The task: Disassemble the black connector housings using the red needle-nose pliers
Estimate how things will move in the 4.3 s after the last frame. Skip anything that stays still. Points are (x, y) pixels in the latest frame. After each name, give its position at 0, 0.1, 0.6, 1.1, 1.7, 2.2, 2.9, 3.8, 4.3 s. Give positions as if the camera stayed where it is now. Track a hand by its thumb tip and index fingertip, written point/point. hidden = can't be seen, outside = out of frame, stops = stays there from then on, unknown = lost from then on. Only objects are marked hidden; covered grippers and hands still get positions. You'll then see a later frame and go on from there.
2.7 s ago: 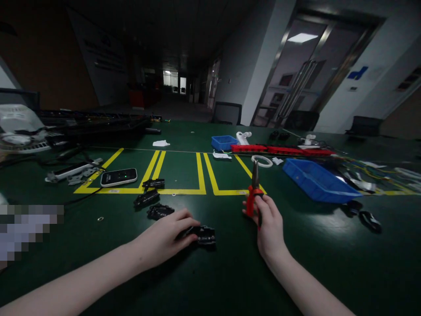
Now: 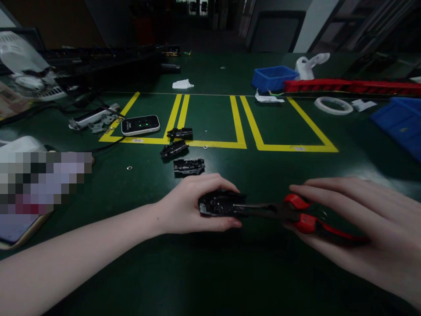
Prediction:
red-handled needle-nose pliers: (297, 214) (299, 216) (290, 224) (286, 227) stops
black connector housing: (221, 205) (220, 207) (219, 217) stops
left hand: (239, 226)/(242, 198) (239, 227)/(238, 202) (238, 242)/(236, 213) (238, 245)/(239, 213) (236, 244)/(243, 214) stops
right hand: (299, 221)/(291, 187) (297, 225)/(290, 190) (292, 237)/(283, 202) (284, 239)/(280, 208) (287, 230)/(278, 213) (287, 229)/(278, 211) (291, 229)/(283, 208) (285, 231)/(279, 214) (287, 230)/(280, 208)

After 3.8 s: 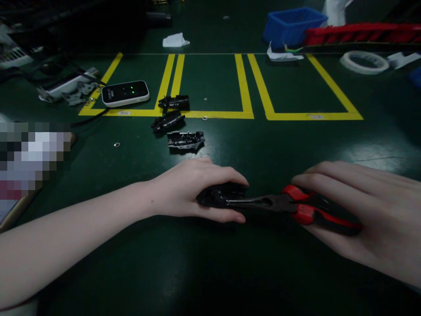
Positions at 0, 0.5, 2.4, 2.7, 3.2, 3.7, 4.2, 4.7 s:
red-handled needle-nose pliers: (296, 205) (299, 202) (300, 203) (299, 201) (302, 198) (298, 199) stops

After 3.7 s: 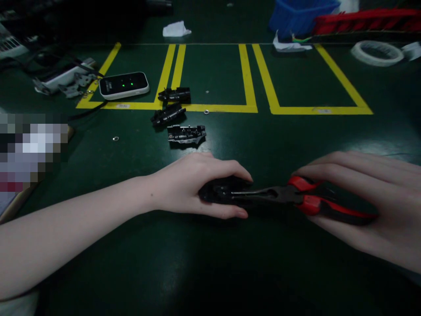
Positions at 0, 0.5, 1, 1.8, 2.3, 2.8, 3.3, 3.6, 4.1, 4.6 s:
red-handled needle-nose pliers: (303, 196) (303, 198) (304, 199) (306, 198) (307, 200) (312, 198) (308, 186) (324, 181) (360, 181) (319, 205)
black connector housing: (224, 191) (225, 191) (225, 191) (224, 191) (225, 191) (225, 191) (225, 183) (223, 178) (240, 176) (236, 192)
left hand: (247, 217)/(251, 189) (247, 218)/(251, 188) (246, 218)/(251, 188) (247, 219)/(252, 188) (248, 220)/(252, 187) (248, 221)/(252, 191) (253, 214)/(260, 182) (250, 205)/(266, 166) (258, 208)/(268, 143) (251, 243)/(263, 165)
right hand: (302, 198)/(298, 180) (302, 204)/(297, 181) (302, 205)/(296, 183) (305, 205)/(299, 183) (306, 205)/(301, 183) (307, 203)/(301, 181) (304, 192)/(299, 168) (313, 191)/(312, 159) (340, 182)/(340, 139) (327, 196)/(311, 174)

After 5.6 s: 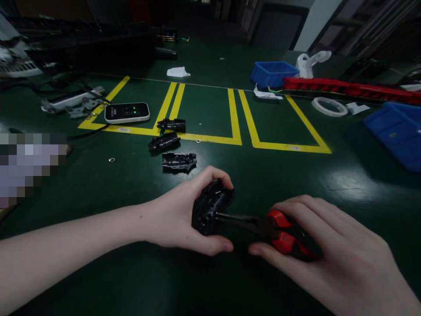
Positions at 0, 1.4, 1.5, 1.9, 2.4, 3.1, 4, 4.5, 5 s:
black connector housing: (210, 207) (214, 213) (214, 213) (213, 216) (214, 216) (216, 213) stops
left hand: (235, 254)/(231, 191) (236, 262)/(235, 197) (235, 262)/(236, 198) (235, 265)/(248, 196) (236, 261)/(241, 199) (234, 257)/(238, 192) (231, 256)/(241, 185) (223, 249)/(243, 184) (230, 254)/(245, 179)
right hand: (256, 241)/(273, 218) (263, 235)/(274, 226) (263, 235)/(273, 226) (260, 235)/(269, 227) (265, 235)/(274, 225) (266, 236)/(274, 223) (267, 229)/(281, 221) (263, 230)/(277, 220) (267, 226)/(280, 218)

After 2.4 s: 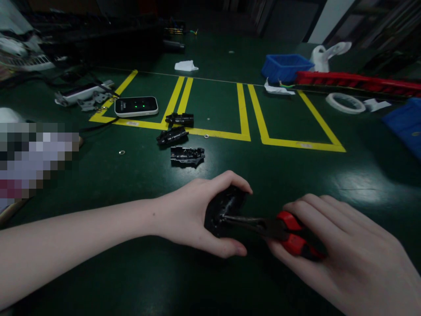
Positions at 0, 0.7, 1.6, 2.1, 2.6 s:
red-handled needle-nose pliers: (285, 231) (284, 231) (289, 226) (287, 225) (293, 222)
left hand: (246, 255)/(251, 195) (243, 250)/(248, 188) (241, 250)/(252, 180) (233, 243)/(253, 180) (240, 248)/(256, 175)
right hand: (275, 232)/(284, 222) (275, 233)/(284, 221) (277, 226)/(291, 218) (273, 227)/(287, 218) (277, 223)/(291, 215)

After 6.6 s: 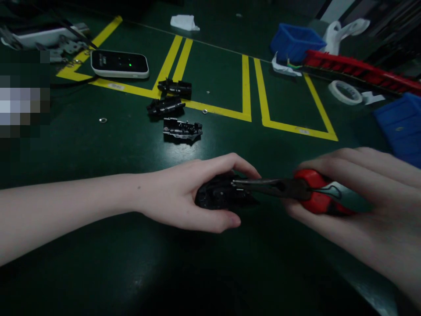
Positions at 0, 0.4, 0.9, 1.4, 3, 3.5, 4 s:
red-handled needle-nose pliers: (305, 190) (293, 209) (293, 207) (287, 206) hidden (291, 212) (286, 212)
black connector housing: (224, 192) (221, 180) (219, 177) (222, 187) stops
left hand: (242, 227)/(260, 183) (243, 207)/(256, 162) (248, 203)/(253, 162) (241, 217)/(258, 174) (235, 208)/(254, 173) (235, 207)/(254, 175) (238, 210)/(254, 177)
right hand: (281, 190)/(298, 181) (264, 207)/(275, 214) (267, 207)/(277, 213) (270, 205)/(278, 204) unknown

